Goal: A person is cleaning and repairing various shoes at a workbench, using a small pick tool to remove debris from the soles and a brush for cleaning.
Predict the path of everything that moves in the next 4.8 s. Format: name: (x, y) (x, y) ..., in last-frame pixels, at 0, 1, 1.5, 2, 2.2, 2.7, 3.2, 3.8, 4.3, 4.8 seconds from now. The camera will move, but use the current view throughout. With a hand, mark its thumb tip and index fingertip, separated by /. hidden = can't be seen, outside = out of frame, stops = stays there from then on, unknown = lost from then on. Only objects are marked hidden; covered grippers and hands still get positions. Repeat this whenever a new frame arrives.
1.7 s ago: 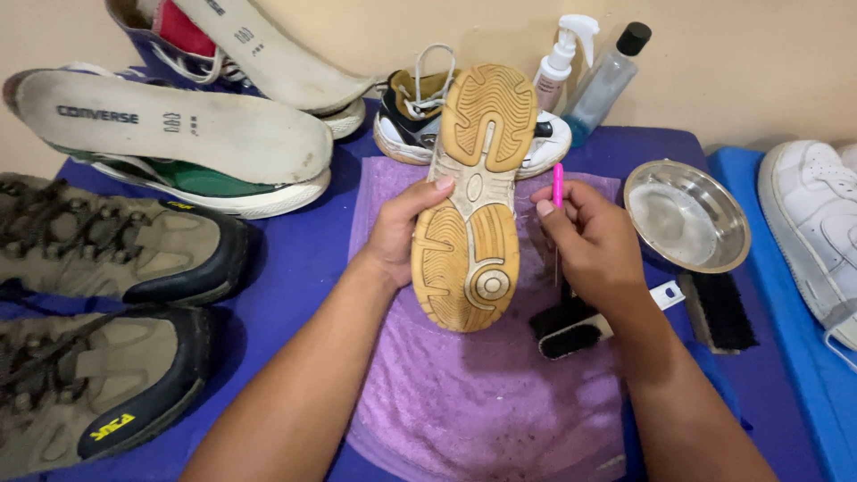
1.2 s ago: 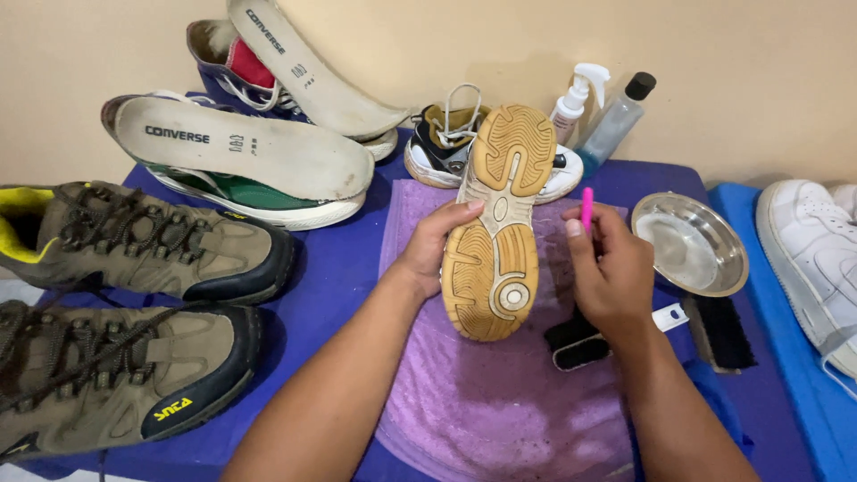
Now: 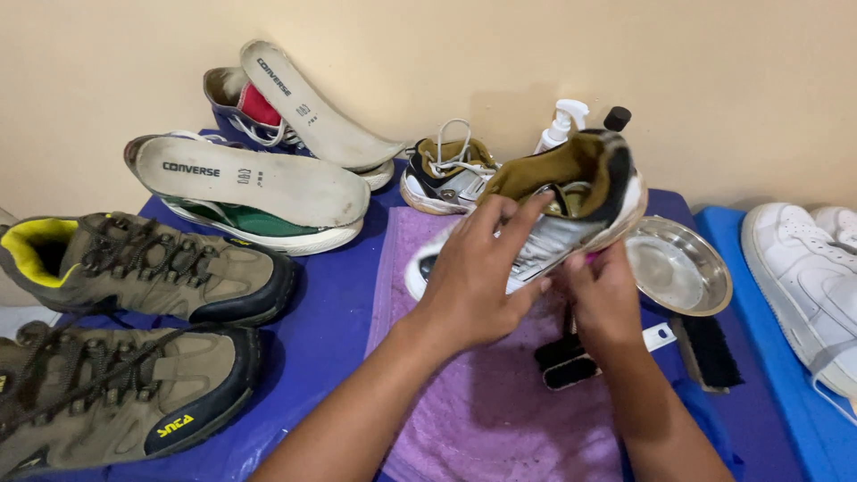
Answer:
small white sneaker with tan sole: (536, 221) (498, 252) (480, 260) (485, 259) (488, 260) (490, 256) (549, 238) stops
pink-handled pick tool: (589, 257) (598, 231) (606, 234) (612, 235) (612, 234) (614, 234) (579, 262) (572, 264) (566, 263) (558, 267)
olive hiking shoe: (150, 272) (150, 272) (157, 269) (178, 272) (179, 274) (128, 187) (477, 287) (466, 289) (458, 287) (450, 285)
left hand: (544, 288)/(550, 193) (392, 326)/(392, 269) (262, 319)/(246, 253) (157, 298)/(80, 263) (145, 286)/(95, 261) (8, 166)/outside (426, 277)/(447, 292) (427, 285)/(445, 295) (426, 286)/(445, 297) (420, 287)/(442, 296)
right hand: (574, 247)/(585, 223) (516, 274)/(583, 237) (533, 266)/(593, 230) (537, 265)/(599, 239) (536, 264)/(598, 238) (538, 257)/(598, 240) (528, 317)/(564, 285) (522, 311)/(561, 281) (512, 302)/(552, 280) (505, 306)/(546, 286)

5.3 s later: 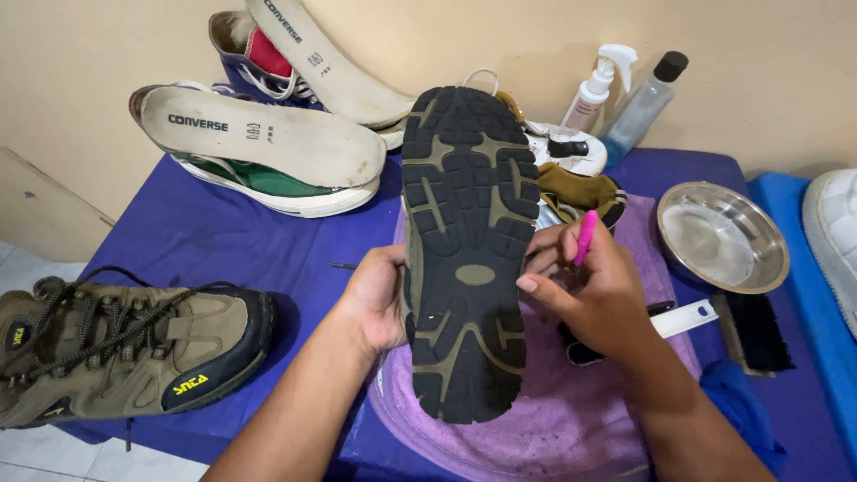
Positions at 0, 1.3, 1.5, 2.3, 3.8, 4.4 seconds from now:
olive hiking shoe: (469, 254) (475, 260) (480, 263) (483, 275) (142, 219) (134, 235)
left hand: (434, 253)/(457, 266) (437, 256)/(460, 270) (440, 260)/(458, 273) (442, 256)/(463, 273) (140, 199)/(78, 149) (89, 267)/(12, 217)
right hand: (522, 278)/(568, 260) (519, 309)/(568, 273) (520, 332)/(570, 276) (523, 357)/(529, 253) (556, 270)/(587, 260) (546, 271)/(589, 260)

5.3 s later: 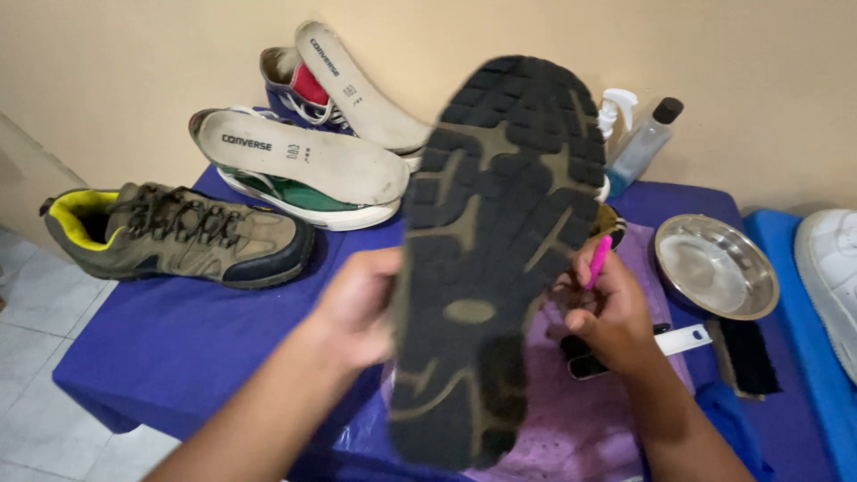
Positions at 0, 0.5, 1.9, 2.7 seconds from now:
pink-handled pick tool: (599, 262) (568, 263) hidden hidden
olive hiking shoe: (489, 261) (493, 268) (513, 280) (514, 297)
left hand: (434, 267)/(461, 258) (454, 264)/(478, 271) (458, 281)/(480, 278) (454, 295)/(482, 286)
right hand: (573, 318)/(589, 283) (520, 315)/(554, 279) (538, 351)/(545, 265) (532, 384)/(525, 310)

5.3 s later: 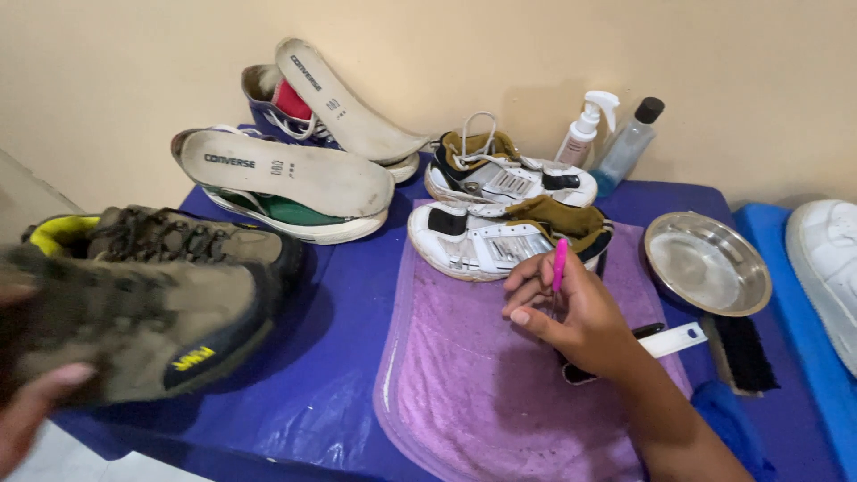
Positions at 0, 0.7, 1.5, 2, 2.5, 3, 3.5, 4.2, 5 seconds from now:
pink-handled pick tool: (558, 269) (548, 272) (497, 294) (481, 296) (468, 246) (444, 221) (448, 223) (450, 230) (452, 229)
olive hiking shoe: (134, 328) (161, 349) (289, 320) stops
white Nike sneaker: (826, 274) (826, 274) (826, 274) outside outside (580, 236) (577, 249) (578, 248) outside
left hand: (84, 373)/(36, 295) (149, 375)/(111, 315) (484, 294)/(467, 301) (471, 280)/(462, 295) (450, 239)/(442, 277) (454, 239)/(451, 251) (462, 245)/(447, 255) (449, 226)/(443, 273) (455, 232)/(449, 281)
right hand: (514, 311)/(548, 290) (521, 283)/(544, 296) (536, 305)/(555, 247) (844, 333)/outside outside (701, 292)/(652, 266) (690, 311)/(636, 285) (687, 328)/(634, 307) outside

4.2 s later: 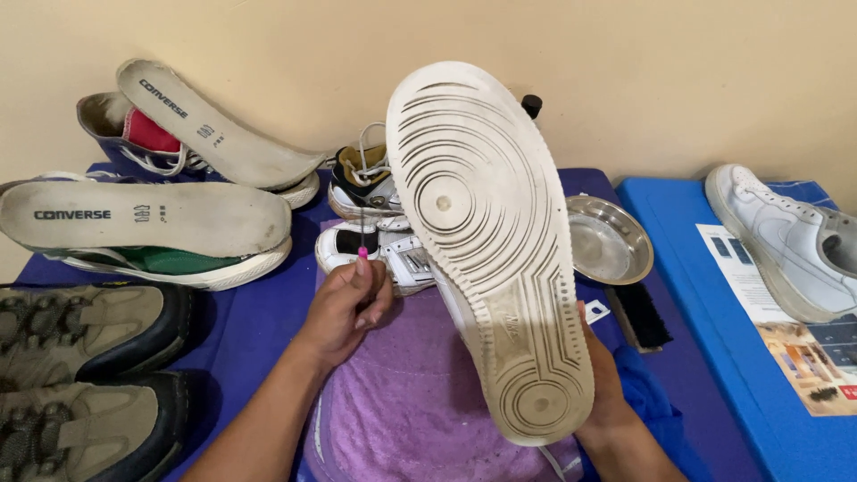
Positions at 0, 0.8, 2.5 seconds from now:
white Nike sneaker: (489, 252) (854, 208) (740, 252)
right hand: (597, 305)/(551, 294) (849, 284)/outside unknown

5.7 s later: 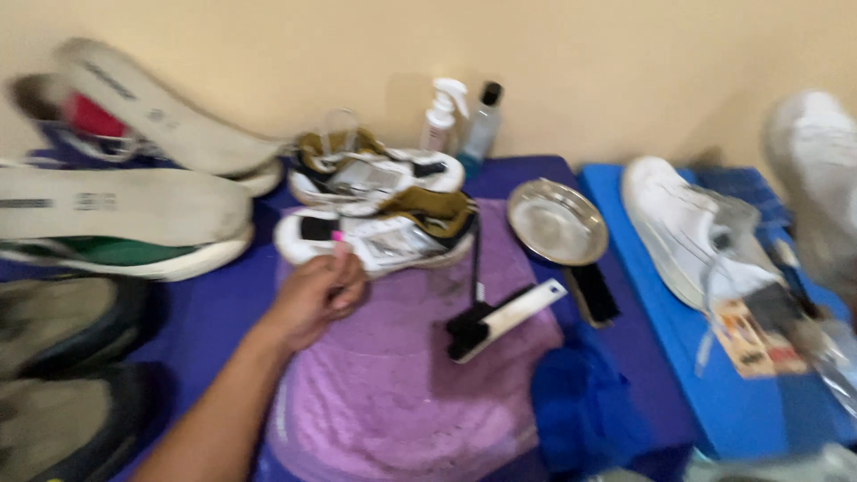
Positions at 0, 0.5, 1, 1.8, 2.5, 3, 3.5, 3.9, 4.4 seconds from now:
pink-handled pick tool: (336, 237) (342, 233) (370, 244) (577, 211) (537, 215) (478, 260) (460, 263) (461, 286) (426, 292)
white Nike sneaker: hidden (752, 200) (671, 173) stops
left hand: (341, 241)/(338, 286) (345, 239)/(343, 285) (369, 258)/(365, 294) (375, 280)/(337, 210) (389, 254)/(376, 220) (396, 228)/(400, 216) stops

